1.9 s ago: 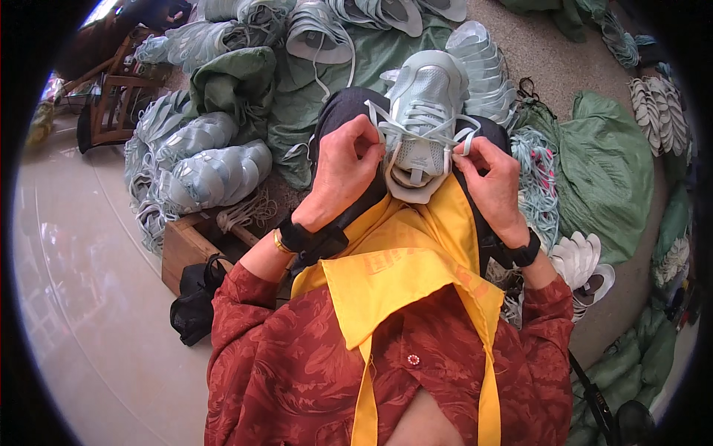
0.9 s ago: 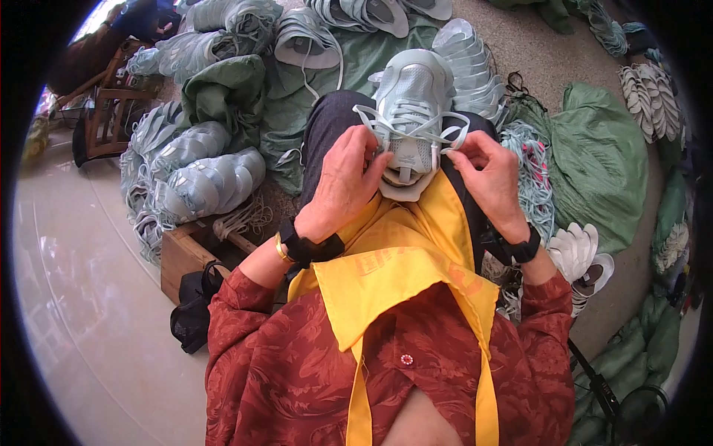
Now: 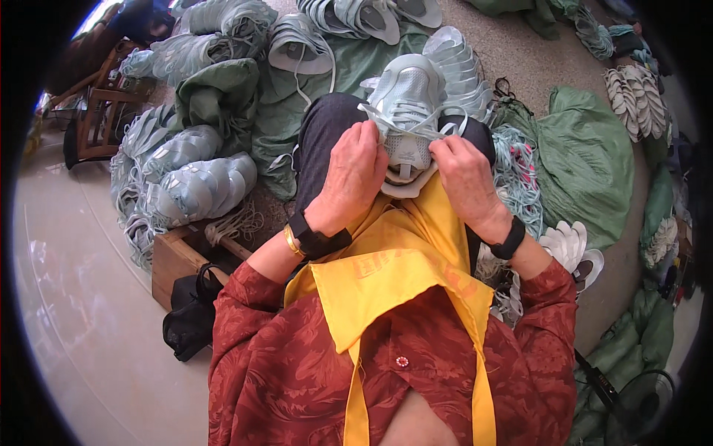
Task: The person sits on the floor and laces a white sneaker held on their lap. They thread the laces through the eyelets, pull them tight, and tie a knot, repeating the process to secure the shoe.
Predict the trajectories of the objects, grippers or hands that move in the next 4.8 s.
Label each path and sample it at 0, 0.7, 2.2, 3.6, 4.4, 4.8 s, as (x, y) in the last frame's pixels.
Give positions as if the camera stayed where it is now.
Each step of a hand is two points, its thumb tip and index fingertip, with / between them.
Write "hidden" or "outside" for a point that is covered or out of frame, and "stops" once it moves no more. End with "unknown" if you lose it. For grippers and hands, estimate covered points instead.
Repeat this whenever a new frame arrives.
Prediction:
left hand: (379, 149)/(374, 140) (376, 148)/(369, 142) (377, 140)/(372, 140) (375, 147)/(365, 147) (369, 146)/(360, 145) (374, 157)/(368, 151)
right hand: (442, 160)/(439, 153) (395, 186)/(399, 174) (446, 135)/(449, 123) (447, 133)/(448, 129) (450, 162)/(457, 155) (430, 157)/(441, 146)

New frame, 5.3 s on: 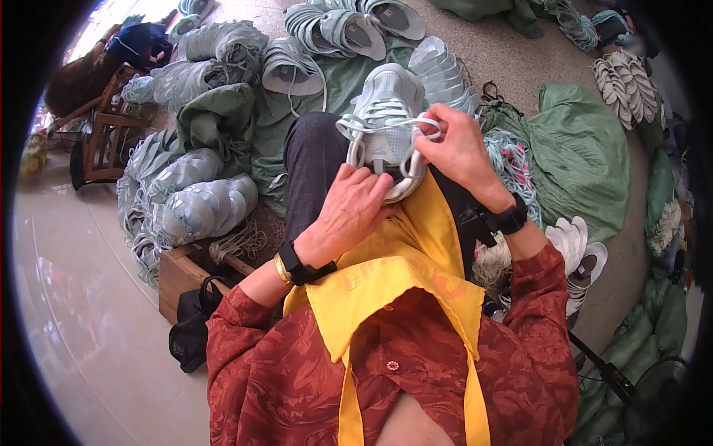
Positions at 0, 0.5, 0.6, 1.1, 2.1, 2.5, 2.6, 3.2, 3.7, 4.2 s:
pale blue sneaker upper: (387, 132) (329, 116) (330, 119) (347, 107) (269, 33) (372, 106) (380, 115) (385, 121) (376, 121) hidden
pale blue sneaker upper: hidden (393, 128) (393, 127) (394, 153) (519, 108) (530, 118) (525, 116) (453, 123) (432, 121) (385, 128)
pale blue shoelace: (387, 120) (298, 101) (296, 99) (304, 78) (336, 83) (346, 85) (361, 96) (384, 105) (369, 109) hidden
left hand: (385, 211)/(385, 189) (326, 154)/(319, 129) (328, 157)/(321, 131) (341, 143)/(328, 106) (241, 44)/(248, 22) (369, 170)/(367, 142) (377, 181)/(376, 162) (388, 185)/(398, 167) (383, 166)/(380, 150) (357, 133)/(342, 123)
right hand: (417, 135)/(424, 125) (410, 192)/(404, 173) (410, 198)/(400, 181) (404, 189)/(403, 179) (588, 159)/(569, 153) (581, 161)/(564, 154) (577, 158)/(559, 149) (463, 174)/(471, 156) (439, 179)/(454, 157) (403, 194)/(404, 174)

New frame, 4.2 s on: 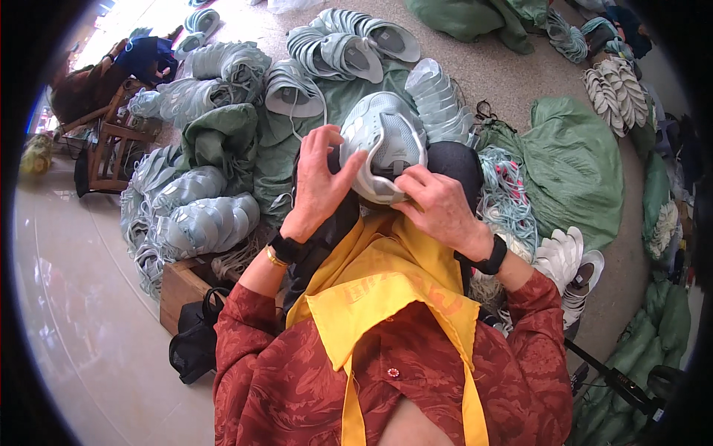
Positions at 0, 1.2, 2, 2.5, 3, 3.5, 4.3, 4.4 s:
pale blue shoelace: hidden hidden (493, 182) (494, 183) (468, 178) (451, 191) (445, 181) (449, 182)
left hand: (357, 152)/(342, 143) (365, 180)/(360, 158) (357, 184)/(351, 171) (360, 182)/(352, 169) (387, 179)/(389, 162) (429, 182)/(416, 198) (373, 151)/(376, 177) (383, 156)/(380, 180)
right hand: (400, 210)/(401, 190) (397, 219)/(394, 208) (490, 185)/(494, 182) (493, 188)/(492, 191) (457, 190)/(455, 188) (483, 192)/(482, 190) (547, 199)/(545, 202) (546, 197)/(547, 198)

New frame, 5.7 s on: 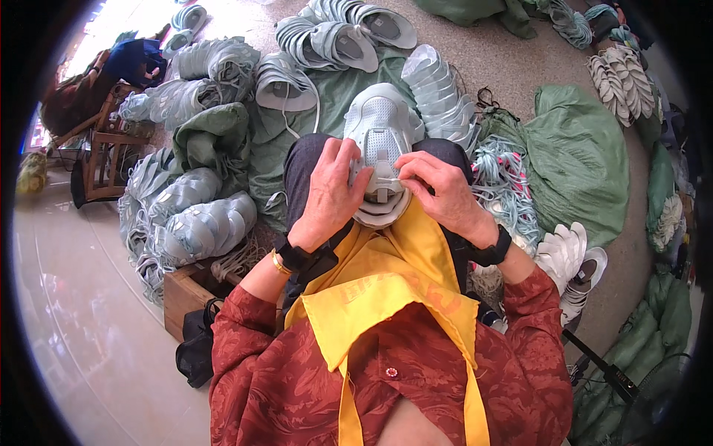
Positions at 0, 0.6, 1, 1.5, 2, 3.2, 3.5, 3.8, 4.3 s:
pale blue shoelace: (390, 178) (406, 149) (401, 137) (394, 134) (392, 134) (380, 134) (377, 132) (379, 132) (359, 136)
left hand: (367, 169)/(357, 155) (373, 147)/(358, 142) (380, 137)/(364, 130) (381, 140)/(365, 132) (382, 138)/(363, 133) (370, 137)/(362, 135) (371, 136)/(367, 132) (371, 129)/(368, 127) (272, 152)/(270, 154)
right hand: (408, 180)/(409, 175) (412, 156)/(416, 155) (409, 140)/(413, 141) (404, 137)/(408, 135) (402, 135)/(404, 134) (390, 134)/(395, 131) (386, 131)/(390, 128) (388, 130)/(393, 126) (412, 142)/(410, 136)

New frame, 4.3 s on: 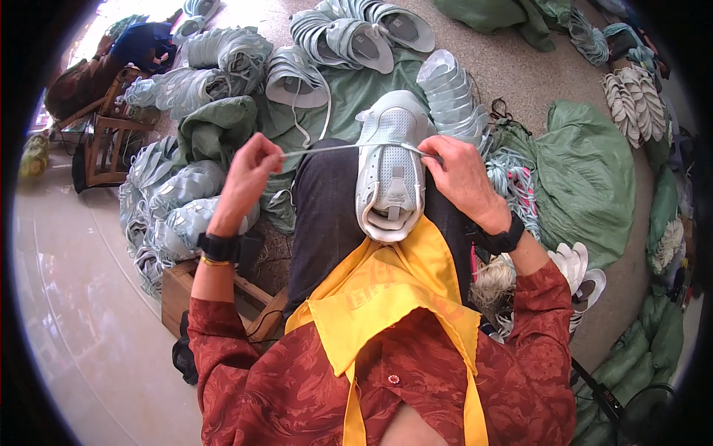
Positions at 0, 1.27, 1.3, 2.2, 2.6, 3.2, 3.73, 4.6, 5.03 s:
pale blue shoelace: (373, 145) (383, 142) (384, 142) (385, 141) (384, 142) (384, 143) (385, 144) (390, 143) (393, 142)
left hand: (282, 154)/(279, 156) (273, 159)/(273, 156) (263, 159)/(264, 156) (128, 206)/(130, 208) (125, 204)/(126, 205) (99, 213)/(99, 213) (119, 178)/(120, 179) (351, 161)/(345, 161) (363, 150)/(358, 149)
right hand: (427, 156)/(426, 150) (480, 177)/(477, 173) (484, 179)/(481, 174) (588, 230)/(586, 223) (599, 247)/(598, 240) (600, 233)/(598, 231) (600, 203)/(596, 202) (425, 153)/(421, 138) (424, 139)/(419, 128)

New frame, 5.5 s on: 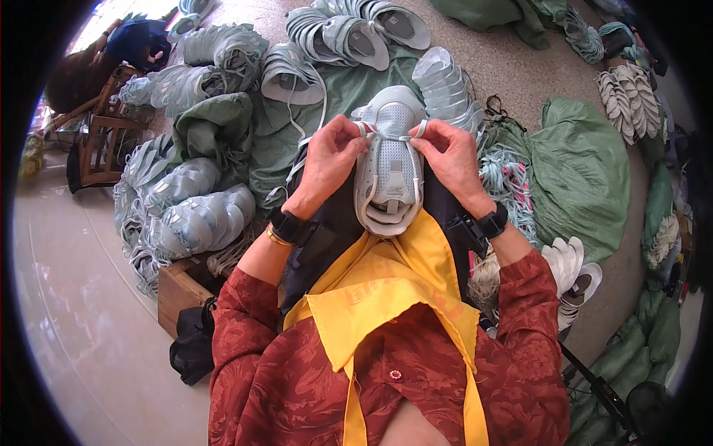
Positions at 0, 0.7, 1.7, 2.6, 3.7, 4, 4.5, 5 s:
left hand: (364, 138)/(360, 139) (370, 131)/(365, 133) (374, 134)/(364, 130) (404, 147)/(376, 130) (396, 151)/(376, 129) (379, 157)/(375, 133) (374, 149)/(372, 133) (371, 146)/(373, 135)
right hand: (414, 139)/(413, 135) (415, 140)/(415, 137) (414, 139)/(423, 138) (416, 150)/(420, 141) (413, 150)/(411, 144) (412, 147)/(414, 145) (391, 148)/(394, 144) (383, 143)/(388, 141)

